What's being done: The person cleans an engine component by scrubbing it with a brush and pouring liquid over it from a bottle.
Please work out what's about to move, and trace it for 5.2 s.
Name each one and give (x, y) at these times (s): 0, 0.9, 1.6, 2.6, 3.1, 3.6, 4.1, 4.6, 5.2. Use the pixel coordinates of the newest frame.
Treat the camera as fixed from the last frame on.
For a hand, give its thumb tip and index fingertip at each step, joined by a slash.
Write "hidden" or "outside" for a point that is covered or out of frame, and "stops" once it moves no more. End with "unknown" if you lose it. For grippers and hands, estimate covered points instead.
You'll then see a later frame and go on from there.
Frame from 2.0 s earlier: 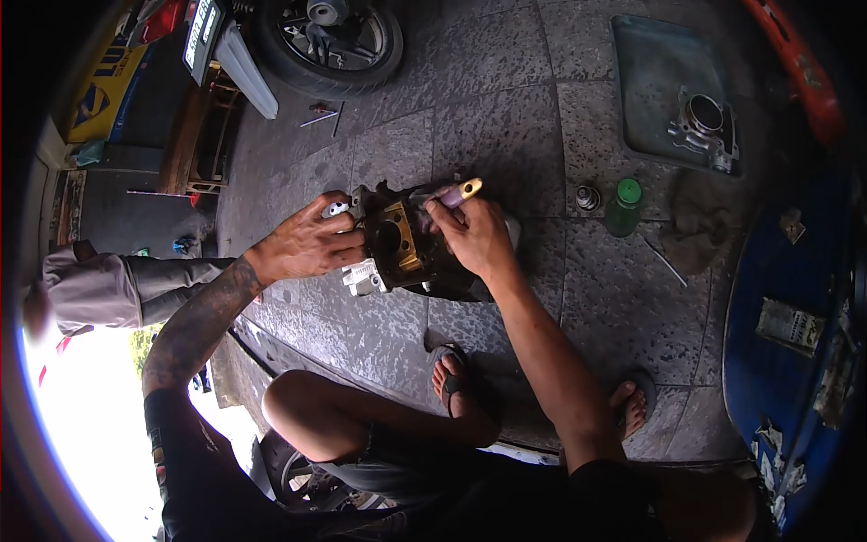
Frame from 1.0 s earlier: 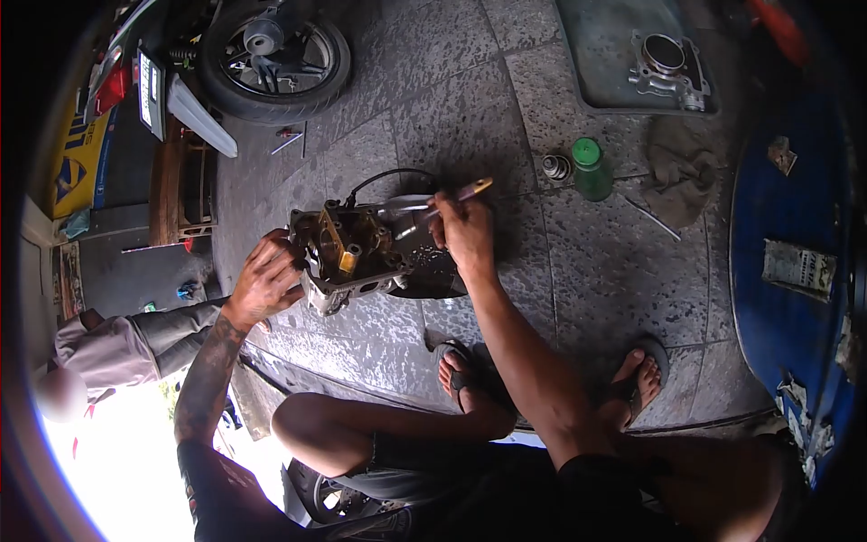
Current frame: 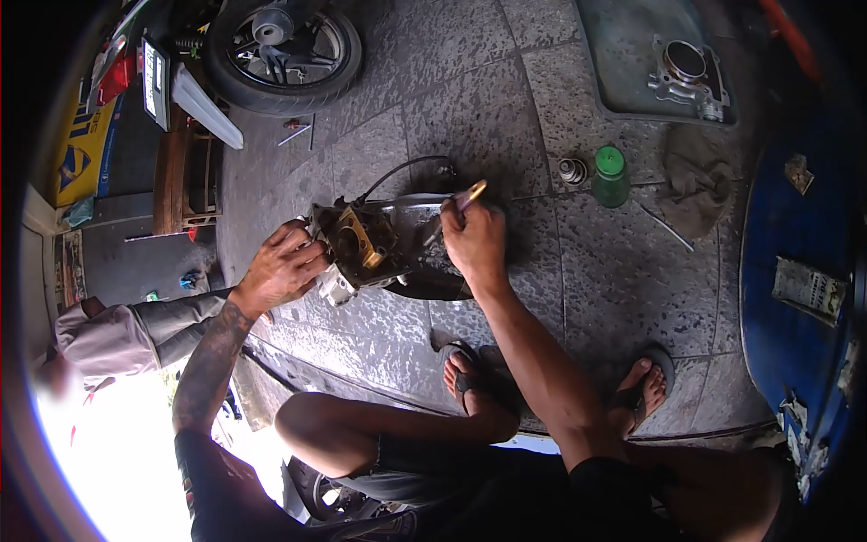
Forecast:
metal engine cylinder head: (356, 249) (352, 254) (356, 272) (369, 257) (352, 268) (336, 260) (372, 265) (344, 277) (362, 253)
purple brush with yellow-tipped handle: (455, 210) (442, 219) (445, 213) (435, 255) (450, 288) stops
green plastic bottle: (610, 178) (610, 178) (610, 178) (610, 178) (612, 185) (406, 230) (225, 296) (268, 232) (306, 214)
left hand: (310, 277)/(319, 263) (310, 276)/(310, 271) (304, 292)/(311, 284) (319, 288)/(315, 251) (346, 311)/(317, 267) (313, 221)/(345, 221) (309, 203)/(356, 210) (275, 224)/(336, 233) (309, 219)/(345, 221)
right hand: (442, 202)/(451, 216) (431, 219)/(439, 229) (423, 212)/(428, 215) (446, 256)/(432, 251) (590, 199)/(637, 178) (482, 266)/(464, 170) (241, 291)/(205, 264) (240, 197)/(266, 155) (381, 99)/(282, 157)

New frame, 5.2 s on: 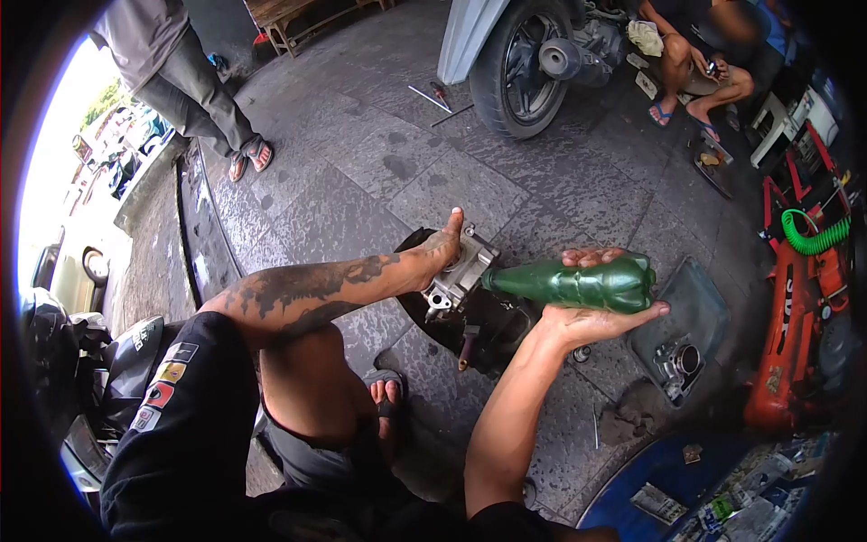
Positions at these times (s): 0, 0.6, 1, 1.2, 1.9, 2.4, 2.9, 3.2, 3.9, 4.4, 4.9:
green plastic bottle: (576, 283) (606, 279) (596, 249) (605, 243) (585, 248) (557, 273) (558, 301) (591, 301) (597, 291) (591, 309) (556, 311)
left hand: (467, 217)/(461, 237) (476, 218)/(470, 250) (474, 217)/(469, 256) (466, 208)/(459, 253) (456, 195)/(451, 255) (461, 189)/(461, 247) (446, 192)/(453, 246) (448, 181)/(449, 236) (451, 190)/(457, 244) (451, 191)/(462, 239) (454, 189)/(467, 242)
right hand: (669, 316)/(616, 257) (702, 322)/(643, 250) (699, 274)/(628, 211) (707, 271)/(637, 206) (689, 267)/(611, 207) (661, 283)/(585, 231) (656, 315)/(583, 272) (686, 327)/(625, 272) (690, 314)/(629, 255) (692, 328)/(624, 280) (660, 315)/(586, 270)

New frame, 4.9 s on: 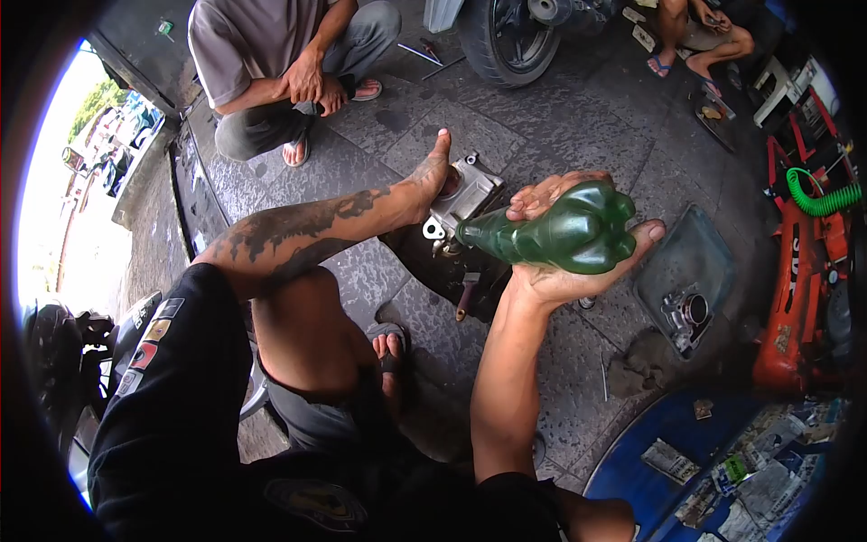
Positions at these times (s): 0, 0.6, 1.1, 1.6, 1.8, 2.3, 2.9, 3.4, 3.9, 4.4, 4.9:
green plastic bottle: (553, 232) (538, 236) (552, 238) (611, 238) (615, 242) (614, 242) (607, 240) (582, 238) (597, 253) (571, 245) (572, 243)
left hand: (443, 128)/(460, 182) (446, 127)/(464, 181) (445, 130)/(466, 183) (426, 124)/(444, 178) (427, 126)/(439, 177) (420, 123)/(451, 173) (419, 123)/(446, 177) (419, 122)/(443, 173) (416, 128)/(456, 175) (442, 162)/(454, 180) (439, 149)/(451, 169)
right hand: (668, 239)/(582, 184) (652, 238)/(567, 190) (661, 248)/(582, 192) (711, 277)/(655, 210) (716, 284)/(657, 214) (709, 278)/(651, 218) (701, 271)/(646, 214) (684, 256)/(614, 211) (689, 296)/(640, 232) (661, 268)/(604, 224) (665, 264)/(602, 224)

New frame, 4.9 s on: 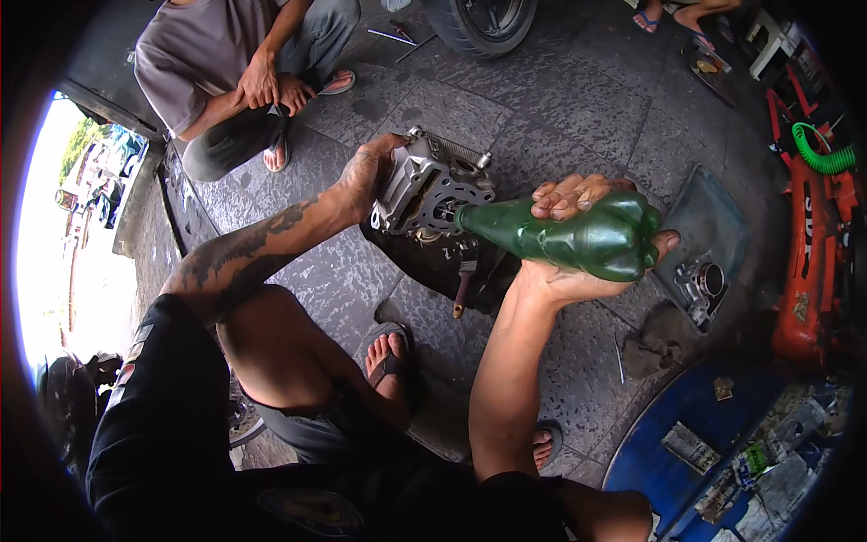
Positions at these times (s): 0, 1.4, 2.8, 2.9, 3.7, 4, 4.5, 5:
metal engine cylinder head: (429, 188) (427, 191) (414, 202) (413, 203) (418, 198) (413, 196) (411, 186) (416, 187)
green plastic bottle: (564, 233) (569, 252) (551, 257) (548, 255) (561, 281) (558, 282) (548, 287) (551, 295)
left hand: (406, 136)/(424, 155) (397, 139)/(416, 155) (395, 141)/(417, 169) (394, 142)/(416, 169) (387, 140)/(406, 160) (385, 139)/(401, 163) (354, 114)/(408, 153) (344, 113)/(412, 150)
right hand: (679, 249)/(599, 207) (690, 290)/(603, 224) (673, 281)/(580, 232) (670, 283)/(576, 232) (693, 334)/(599, 263) (695, 324)/(595, 256) (688, 308)/(587, 263) (695, 314)/(593, 273)

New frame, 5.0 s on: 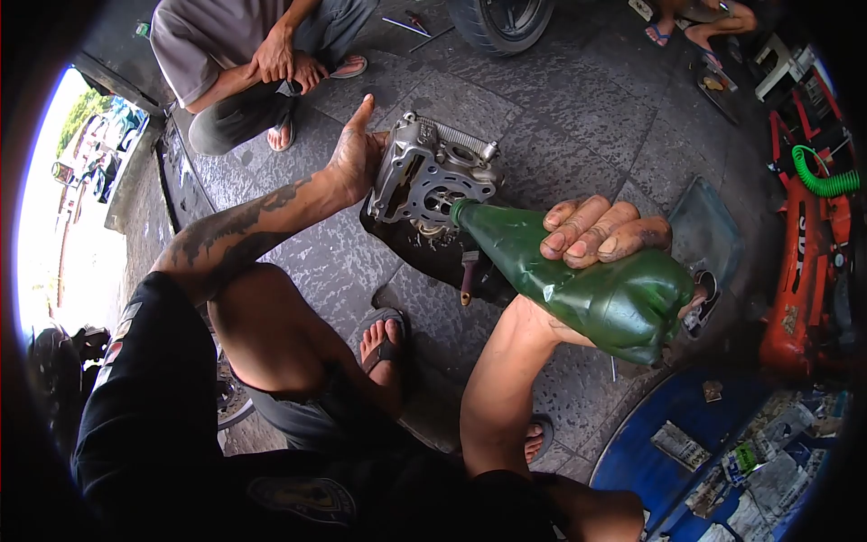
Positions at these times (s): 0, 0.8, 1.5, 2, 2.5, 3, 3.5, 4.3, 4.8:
metal engine cylinder head: (431, 172) (426, 174) (433, 178) (432, 179) (432, 180) (427, 181) (424, 171) (421, 190) (425, 193)
green plastic bottle: (576, 276) (571, 268) (568, 280) (569, 275) (571, 267) (572, 267) (575, 272) (595, 265) (599, 269)
left hand: (365, 92)/(429, 135) (382, 93)/(428, 149) (389, 100)/(432, 145) (388, 108)/(427, 149) (383, 105)/(425, 150) (386, 105)/(430, 152) (376, 90)/(420, 144) (402, 100)/(395, 160) (419, 104)/(391, 162)
right hand: (703, 303)/(619, 257) (687, 298)/(612, 231) (689, 314)/(599, 256) (686, 310)/(601, 258) (683, 328)/(618, 239) (689, 322)/(612, 252) (697, 311)/(613, 254) (714, 303)/(652, 247) (714, 302)/(659, 246)

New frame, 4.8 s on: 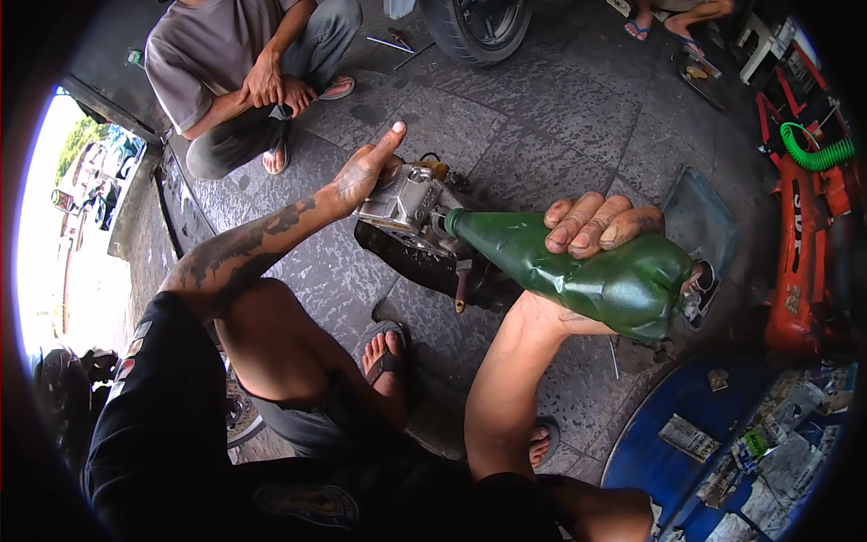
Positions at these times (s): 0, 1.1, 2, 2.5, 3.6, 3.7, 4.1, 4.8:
metal engine cylinder head: (410, 207) (417, 209) (417, 206) (424, 217) (427, 230) stops
green plastic bottle: (572, 266) (599, 256) (606, 274) (619, 275) (595, 252) (587, 249) (561, 247) (553, 246)
left hand: (398, 122)/(377, 180) (391, 121)/(374, 179) (373, 105)/(392, 175) (408, 122)/(385, 183) (458, 157)/(415, 207) (457, 157)/(416, 206) (454, 143)/(424, 203) (453, 128)/(433, 200)
right hand: (696, 288)/(625, 237) (676, 271)/(634, 223) (685, 289)/(641, 238) (702, 301)/(656, 250) (721, 281)/(646, 223) (719, 273)/(638, 218) (702, 260)/(611, 211) (690, 263)/(600, 190)

